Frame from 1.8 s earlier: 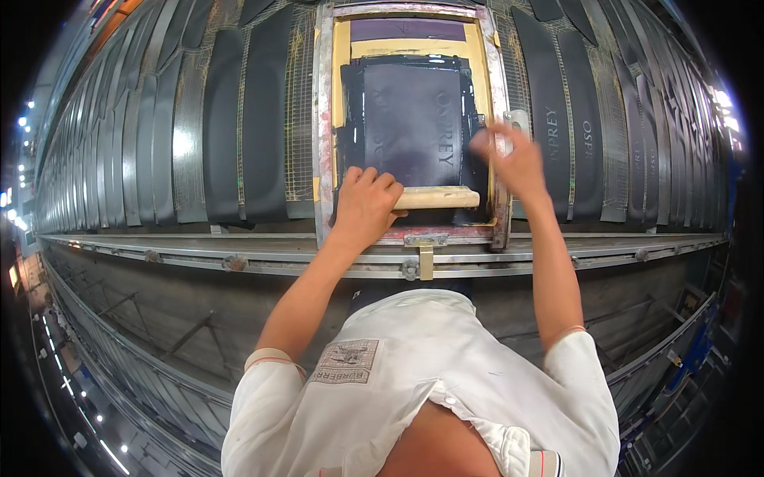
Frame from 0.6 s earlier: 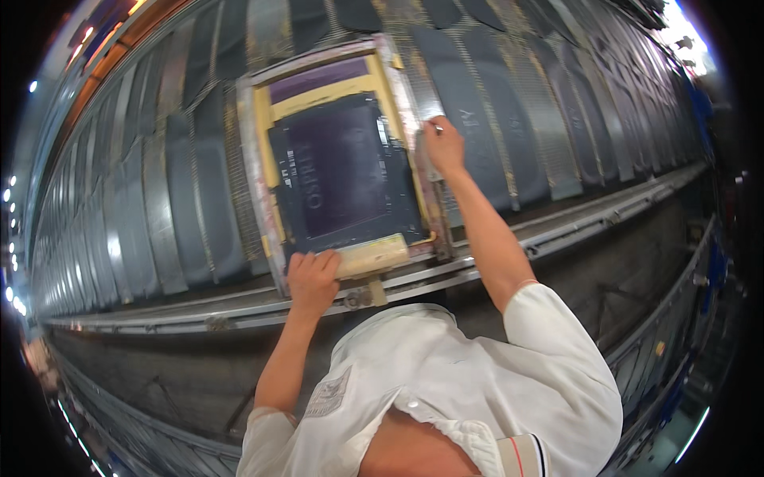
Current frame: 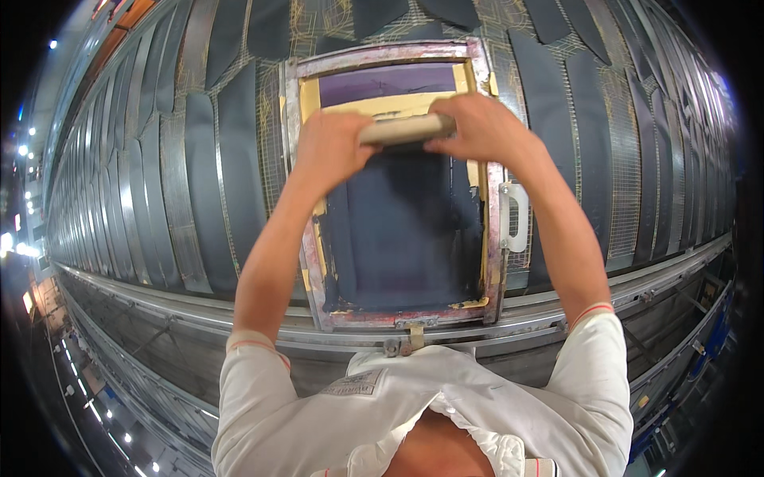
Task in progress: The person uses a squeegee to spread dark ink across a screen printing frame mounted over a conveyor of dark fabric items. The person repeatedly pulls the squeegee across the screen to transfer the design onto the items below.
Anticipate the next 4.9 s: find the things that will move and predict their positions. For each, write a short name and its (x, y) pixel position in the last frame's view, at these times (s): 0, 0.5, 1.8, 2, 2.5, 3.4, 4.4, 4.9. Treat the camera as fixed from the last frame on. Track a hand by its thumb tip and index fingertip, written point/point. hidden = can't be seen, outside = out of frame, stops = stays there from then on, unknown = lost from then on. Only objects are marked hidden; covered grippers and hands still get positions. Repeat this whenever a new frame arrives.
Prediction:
wooden squeegee: (399, 130) (408, 173) (410, 222) (400, 255) (424, 276) (407, 284) (405, 181) (382, 193)
screen printing frame: (399, 181) (399, 181) (399, 181) (399, 181) (422, 177) (401, 176) (398, 186) (398, 186)
left hand: (373, 146)/(373, 130) (386, 193)/(378, 179) (383, 230)/(378, 219) (378, 259)/(381, 251) (384, 285)/(393, 273) (372, 295)/(387, 281) (378, 196)/(378, 184) (364, 208)/(361, 193)
right hand: (431, 146)/(439, 117) (439, 185)/(444, 169) (437, 224)/(440, 211) (426, 265)/(430, 228) (534, 154)/(535, 160) (505, 158)/(510, 158) (437, 188)/(439, 177) (420, 202)/(424, 190)

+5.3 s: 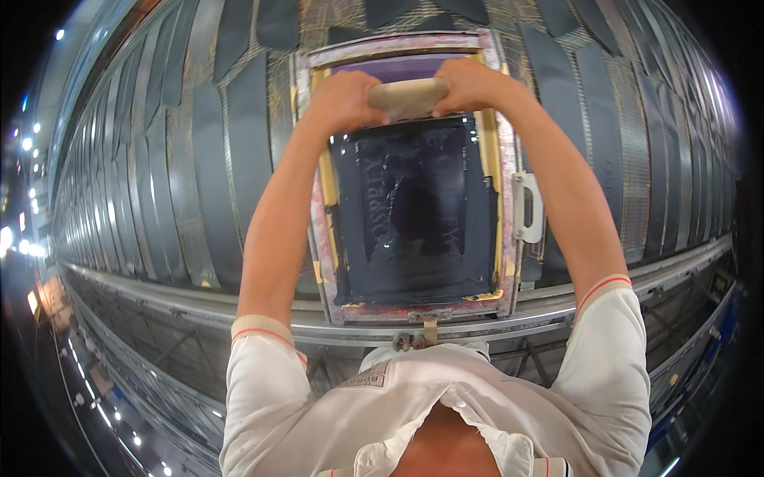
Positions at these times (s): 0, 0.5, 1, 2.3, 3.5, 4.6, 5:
wooden squeegee: (406, 95) (427, 195) (428, 271) (407, 217) (436, 232) (422, 284) (450, 288)
screen printing frame: (411, 174) (411, 174) (417, 171) (408, 195) (407, 215) (407, 215) (438, 192)
left hand: (387, 121)/(380, 99) (401, 214)/(397, 198) (395, 283)/(405, 270) (369, 227)/(386, 211) (405, 250)/(397, 239) (390, 288)/(396, 281) (410, 293)/(420, 286)
right hand: (440, 116)/(443, 98) (456, 210)/(461, 194) (534, 152)/(539, 151) (518, 180)/(526, 177) (463, 243)/(468, 229) (498, 192)/(514, 172) (553, 155)/(556, 162)

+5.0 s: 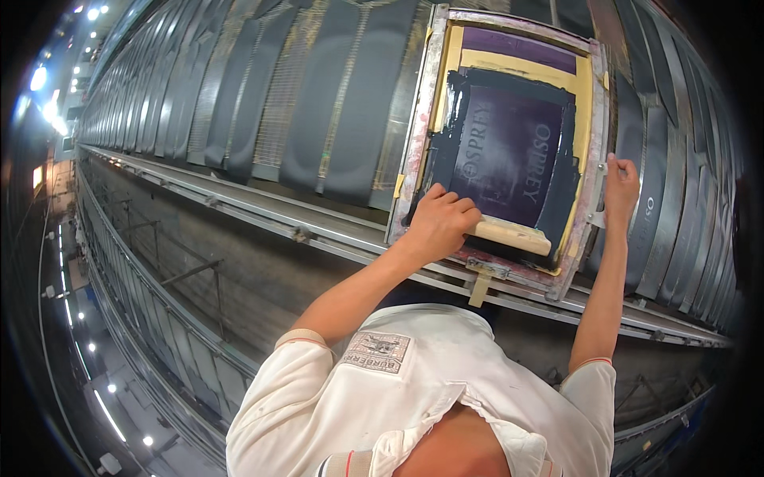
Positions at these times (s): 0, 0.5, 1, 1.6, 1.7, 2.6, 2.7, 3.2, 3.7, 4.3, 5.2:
wooden squeegee: (498, 231) (434, 220) (469, 196) (501, 61) (503, 64) (488, 60) (490, 61) (490, 161) (452, 210) (433, 220) (490, 249)
screen printing frame: (506, 148) (451, 128) (474, 137) (479, 127) (479, 127) (479, 127) (479, 127) (479, 127) (489, 128) (522, 101) (521, 148)
left hand: (458, 227)/(471, 220) (399, 222)/(415, 211) (432, 193)/(450, 184) (476, 67)/(471, 54) (477, 73)/(471, 59) (468, 68)/(468, 52) (471, 69)/(469, 54) (459, 163)/(459, 153) (429, 213)/(440, 193) (421, 214)/(430, 194) (455, 249)/(467, 235)
right hand: (603, 155)/(603, 166) (547, 127)/(551, 135) (575, 151)/(577, 157) (521, 80)/(523, 70) (522, 89)/(524, 81) (510, 83)/(515, 73) (513, 88)/(520, 79) (508, 179)/(513, 170) (576, 156)/(590, 149) (563, 146)/(569, 136) (626, 182)/(620, 175)

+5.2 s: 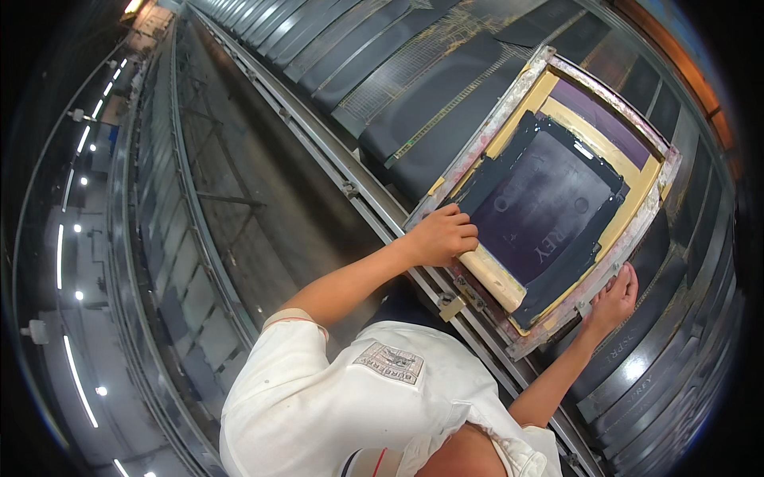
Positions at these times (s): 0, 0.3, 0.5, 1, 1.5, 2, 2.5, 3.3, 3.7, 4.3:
wooden squeegee: (483, 270) (472, 233) (464, 219) (464, 245) (534, 172) (563, 133) (488, 237) (567, 136) (491, 233) (492, 247)
screen printing frame: (547, 200) (526, 164) (513, 155) (525, 168) (519, 178) (525, 176) (525, 176) (525, 176) (525, 176) (534, 194)
left hand: (454, 257)/(470, 248) (443, 221)/(453, 211) (432, 206)/(446, 201) (435, 232)/(458, 226) (508, 155)/(524, 153) (540, 129)/(544, 118) (460, 219)/(473, 217) (543, 130)/(548, 119) (462, 216)/(477, 214) (459, 235)/(475, 227)
right hand: (623, 268)/(622, 261) (616, 216)/(615, 212) (600, 207)/(601, 204) (603, 218)/(602, 216) (589, 231)/(591, 233) (572, 158)/(579, 152) (505, 262)/(510, 245) (574, 163)/(580, 154) (501, 256)/(513, 241) (615, 242)/(609, 244)

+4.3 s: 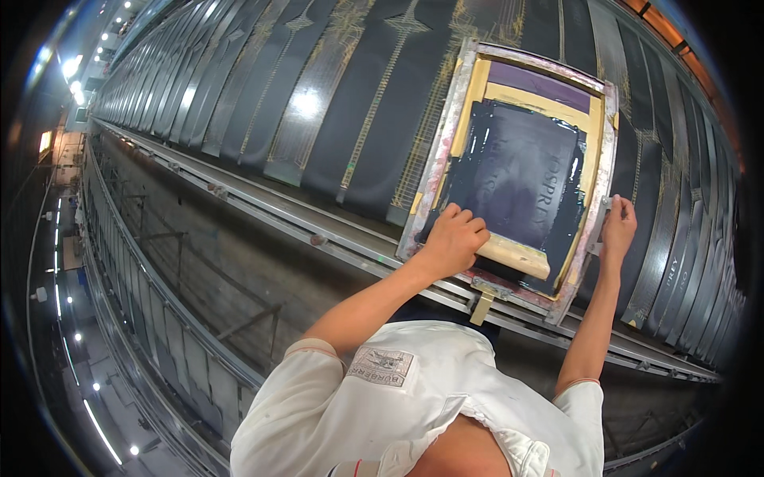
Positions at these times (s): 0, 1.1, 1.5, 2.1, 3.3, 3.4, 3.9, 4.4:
wooden squeegee: (501, 250) (535, 237) (486, 216) (437, 183) (512, 173) (515, 159) (538, 107) (535, 104)
screen printing frame: (521, 176) (491, 165) (500, 172) (499, 171) (498, 172) (499, 165) (506, 163) (506, 163)
left hand: (466, 249)/(478, 237) (533, 217)/(543, 228) (460, 225)/(468, 212) (441, 209)/(422, 201) (487, 176)/(504, 167) (490, 164)/(507, 155) (513, 113)/(521, 103) (507, 102)/(510, 93)
right hand: (614, 197)/(609, 200) (588, 188)/(590, 191) (594, 189)/(595, 189) (590, 191)/(589, 189) (591, 195)/(590, 195) (590, 195)/(589, 195) (566, 124)/(571, 113) (553, 124)/(556, 113)

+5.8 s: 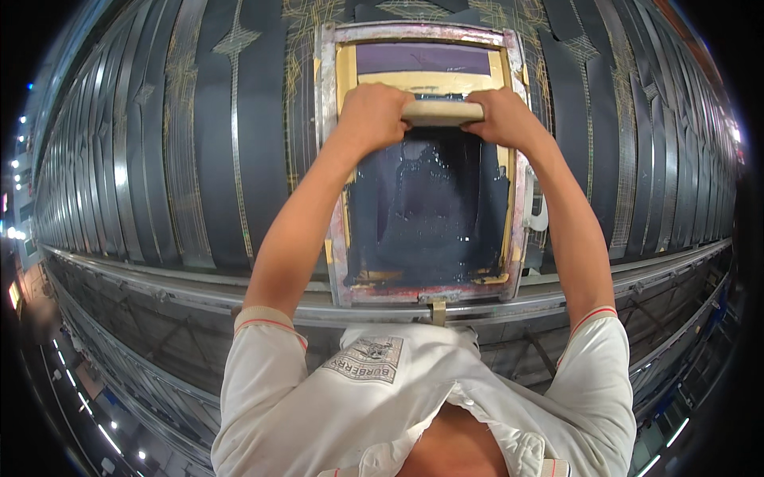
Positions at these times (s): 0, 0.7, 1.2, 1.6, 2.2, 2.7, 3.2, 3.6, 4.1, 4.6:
wooden squeegee: (441, 113) (444, 262) (417, 268) (433, 287) (451, 147) (447, 107) (449, 235) (448, 87) (451, 234) (449, 266)
screen printing frame: (425, 162) (434, 163) (407, 162) (421, 154) (432, 166) (432, 166) (432, 166) (432, 166) (432, 166) (438, 158)
left hand: (404, 129)/(403, 116) (408, 270)/(418, 257) (384, 280)/(393, 270) (400, 296)/(416, 284) (410, 151)/(419, 138) (412, 125)/(401, 109) (414, 237)/(414, 230) (419, 108)/(408, 89) (417, 242)/(412, 230) (413, 273)/(424, 262)
right hand: (467, 131)/(469, 114) (549, 160)/(553, 158) (520, 160)/(518, 163) (532, 152)/(531, 153) (496, 157)/(500, 129) (474, 127)/(479, 115) (483, 236)/(482, 224) (478, 109)/(481, 93) (477, 243)/(481, 226) (557, 162)/(556, 163)

